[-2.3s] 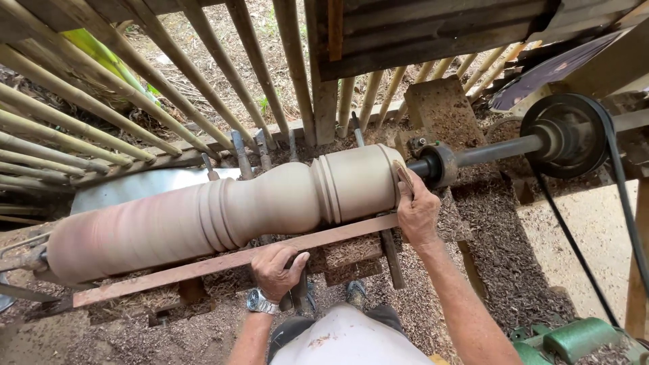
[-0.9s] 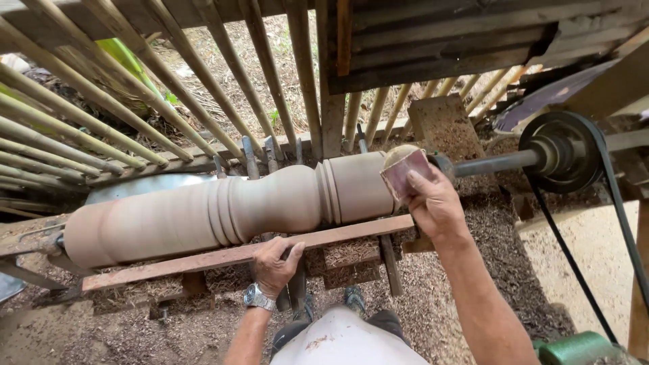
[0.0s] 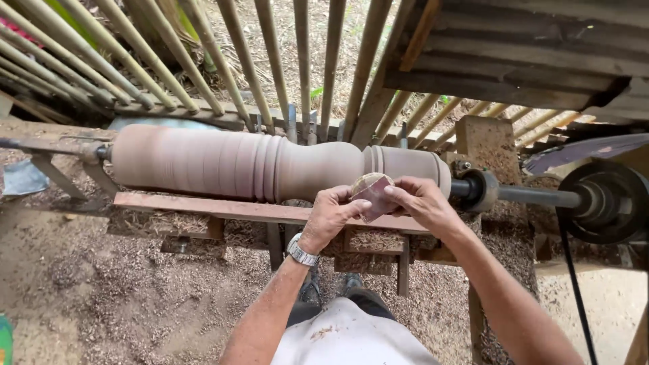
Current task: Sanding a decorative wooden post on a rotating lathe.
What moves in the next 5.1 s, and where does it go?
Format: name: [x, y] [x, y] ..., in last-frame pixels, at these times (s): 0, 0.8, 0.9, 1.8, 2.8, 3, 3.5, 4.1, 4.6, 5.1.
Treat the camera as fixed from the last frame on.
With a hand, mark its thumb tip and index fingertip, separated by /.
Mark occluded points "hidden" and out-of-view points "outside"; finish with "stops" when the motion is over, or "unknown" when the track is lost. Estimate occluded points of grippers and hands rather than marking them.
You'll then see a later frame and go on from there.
folded reddish sandpaper: [373, 197] [368, 163] [369, 165] [367, 176] [372, 170] [370, 169] [369, 169] [367, 170] [366, 175] [377, 161]
left hand: [367, 205]/[369, 201] [372, 166]/[369, 163] [374, 171]/[373, 166] [374, 185]/[363, 188] [378, 177]/[369, 180] [377, 176]/[369, 182] [379, 176]/[369, 185] [379, 177]/[369, 189] [378, 181]/[369, 189] [381, 169]/[372, 172]
right hand: [389, 190]/[385, 188] [373, 157]/[372, 152] [374, 160]/[369, 153] [380, 175]/[374, 170] [380, 166]/[380, 155] [380, 167]/[377, 155] [381, 166]/[374, 156] [381, 169]/[374, 160] [384, 174]/[376, 166] [382, 152]/[377, 150]

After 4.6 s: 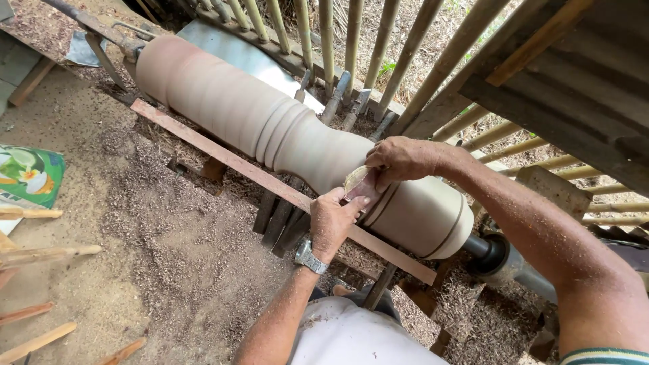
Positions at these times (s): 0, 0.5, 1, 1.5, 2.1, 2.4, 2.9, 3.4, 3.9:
folded reddish sandpaper: [361, 186] [378, 178] [374, 180] [376, 181] [376, 182] [375, 182] [375, 184] [379, 185] [390, 200]
left hand: [369, 198]/[358, 201] [378, 188]/[368, 186] [377, 191]/[366, 190] [379, 194]/[366, 195] [379, 195]/[363, 201] [380, 193]/[367, 201] [383, 194]/[372, 203] [381, 198]/[363, 208] [381, 209]/[381, 200]
right hand: [379, 195]/[377, 182] [387, 172]/[384, 166] [384, 180]/[392, 170] [386, 181]/[391, 171] [389, 184]/[392, 173] [387, 185]/[389, 173] [389, 188]/[389, 178] [392, 188]/[395, 177] [398, 195]/[388, 187]

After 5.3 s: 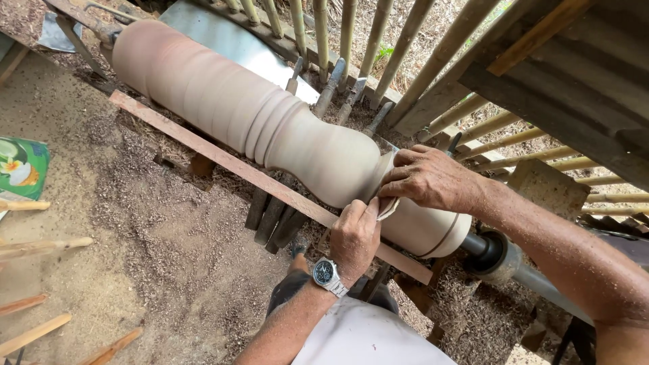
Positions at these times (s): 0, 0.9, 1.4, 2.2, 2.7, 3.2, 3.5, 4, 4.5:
right hand: [395, 198]/[380, 190] [398, 195]/[383, 191] [404, 190]/[378, 190] [397, 206]/[377, 196] [397, 200]/[375, 197] stops

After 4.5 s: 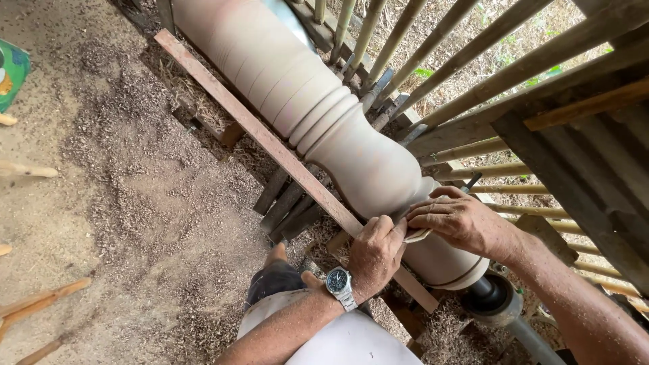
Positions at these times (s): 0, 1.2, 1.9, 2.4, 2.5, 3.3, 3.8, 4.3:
folded reddish sandpaper: [416, 234] [416, 237] [418, 233] [422, 234] [421, 236] [422, 236] [418, 249] [418, 181]
left hand: [403, 239]/[404, 219] [402, 243]/[404, 220] [405, 240]/[407, 219] [407, 240]/[411, 218] [408, 241]/[410, 219] [407, 241]/[409, 221] [405, 245]/[405, 227] [412, 197]/[402, 194]
right hand: [427, 232]/[408, 221] [425, 233]/[405, 223] [429, 232]/[408, 222] [430, 232]/[409, 221] [430, 232]/[411, 224] [430, 235]/[411, 225] [427, 242]/[410, 237] [421, 183]/[417, 172]

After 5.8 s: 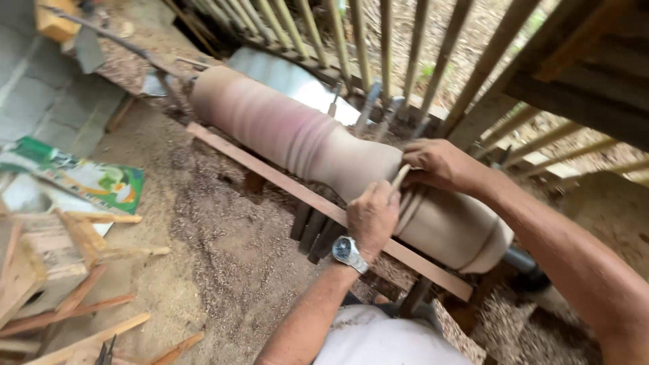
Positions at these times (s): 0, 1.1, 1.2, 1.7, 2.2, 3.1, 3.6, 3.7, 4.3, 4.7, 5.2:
folded reddish sandpaper: [400, 177] [319, 144] [306, 142] [309, 153] [309, 147] [307, 148] [303, 147] [302, 148] [293, 145] [318, 158] [322, 166]
left hand: [396, 189]/[388, 191] [317, 148]/[303, 151] [307, 150]/[296, 153] [309, 164]/[301, 162] [313, 159]/[303, 160] [310, 162]/[299, 161] [309, 161]/[297, 160] [309, 161]/[299, 159] [298, 160]/[286, 164] [315, 163]/[311, 155] [312, 172]/[309, 157]
right hand: [403, 180]/[409, 168] [325, 153]/[317, 135] [312, 150]/[308, 133] [315, 162]/[313, 148] [314, 156]/[306, 145] [316, 150]/[316, 143] [314, 154]/[314, 144] [314, 154]/[313, 145] [298, 146]/[301, 137] [322, 150]/[308, 149] [327, 157]/[309, 153]

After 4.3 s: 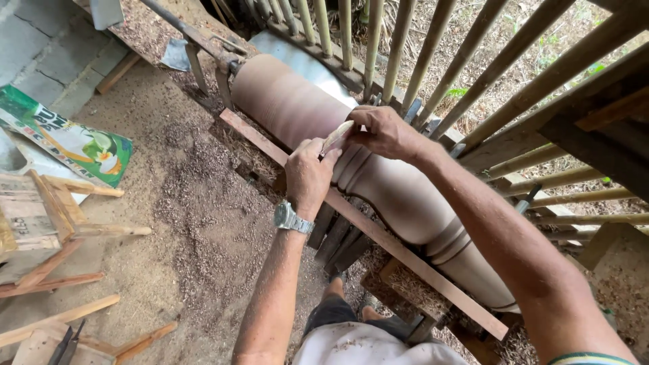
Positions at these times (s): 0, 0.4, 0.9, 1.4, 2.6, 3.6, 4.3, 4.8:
folded reddish sandpaper: [338, 137] [362, 155] [367, 164] [367, 168] [365, 163] [370, 167] [369, 172] [356, 158]
left hand: [338, 153]/[325, 155] [355, 159]/[352, 150] [352, 168]/[353, 152] [350, 170]/[351, 154] [356, 167]/[354, 158] [357, 172]/[357, 157] [353, 177]/[354, 159] [349, 165]/[346, 153]
right hand: [346, 139]/[350, 130] [371, 147]/[357, 144] [374, 156]/[357, 148] [382, 168]/[359, 155] [378, 154]/[361, 151] [378, 161]/[360, 152] [376, 172]/[357, 157] [365, 153]/[347, 146]

